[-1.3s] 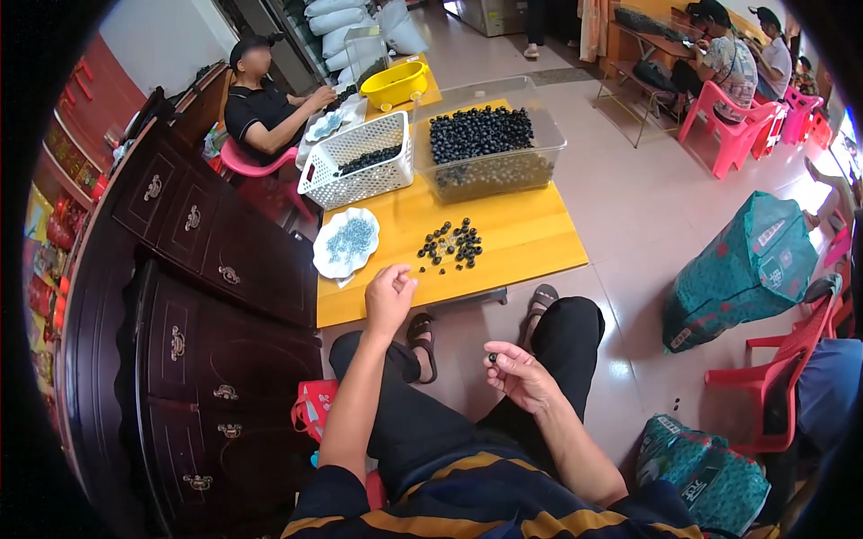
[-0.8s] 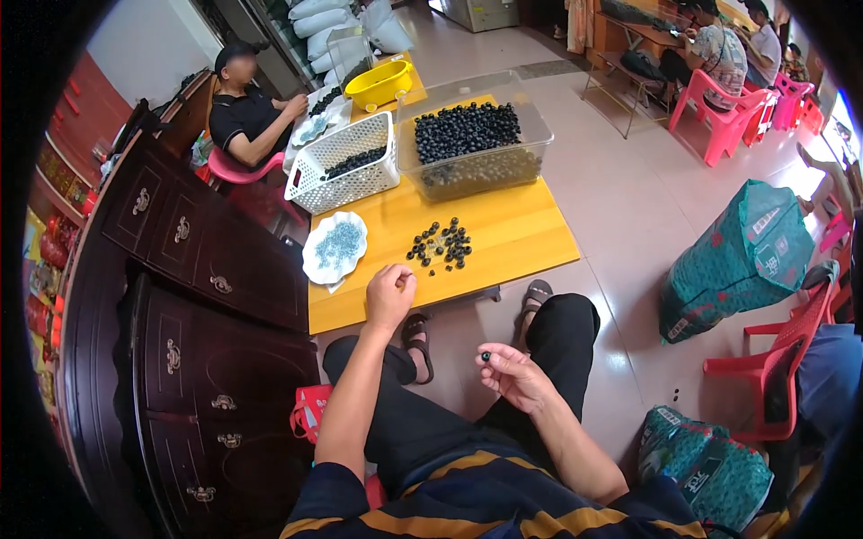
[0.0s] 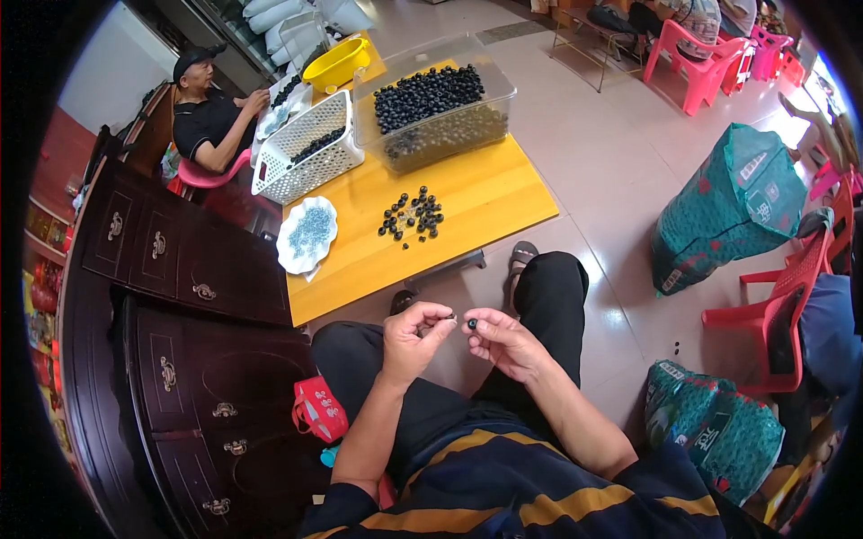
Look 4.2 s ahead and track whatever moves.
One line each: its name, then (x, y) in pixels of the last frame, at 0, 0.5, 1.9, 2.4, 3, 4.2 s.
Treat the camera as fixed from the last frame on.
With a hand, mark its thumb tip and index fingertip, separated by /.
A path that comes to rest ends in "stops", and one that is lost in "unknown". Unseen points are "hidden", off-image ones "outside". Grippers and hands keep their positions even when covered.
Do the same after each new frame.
black round bead: (472, 323) (470, 325) (461, 347) (456, 349) (438, 339) hidden
left hand: (448, 322)/(446, 314) (463, 333)/(459, 324) (469, 360)/(463, 344) (468, 361)/(460, 346) (431, 331)/(445, 335) (395, 241)/(395, 230)
right hand: (481, 323)/(468, 315) (481, 323)/(474, 317) (467, 345)/(484, 342) (470, 350)/(485, 345) (483, 325)/(498, 325) (485, 319)/(498, 320)

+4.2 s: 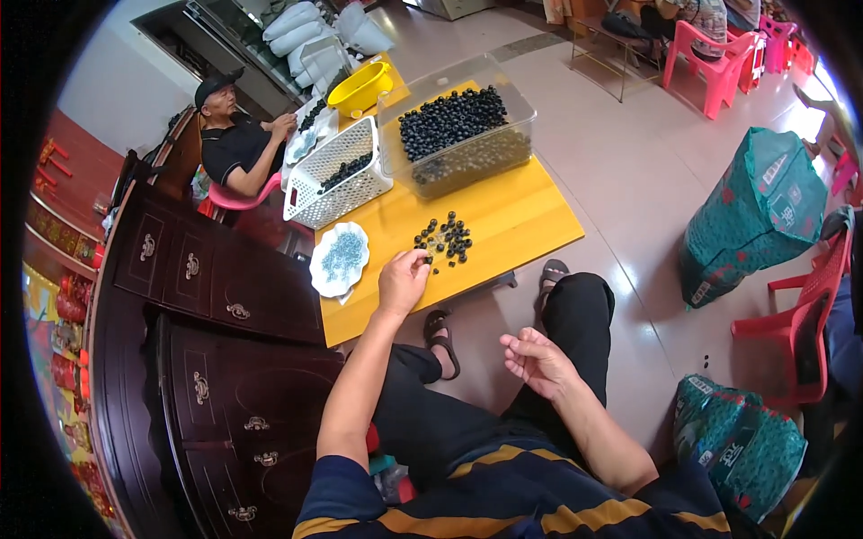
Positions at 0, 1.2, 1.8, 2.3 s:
black round bead: (427, 260) (502, 347) hidden hidden
left hand: (426, 265)/(425, 255) (502, 352)/(503, 341) (490, 361)/(489, 356) (488, 358)/(485, 355)
right hand: (514, 342)/(526, 342) (515, 340)/(495, 345) (499, 353)/(500, 356) (497, 352)/(498, 354)

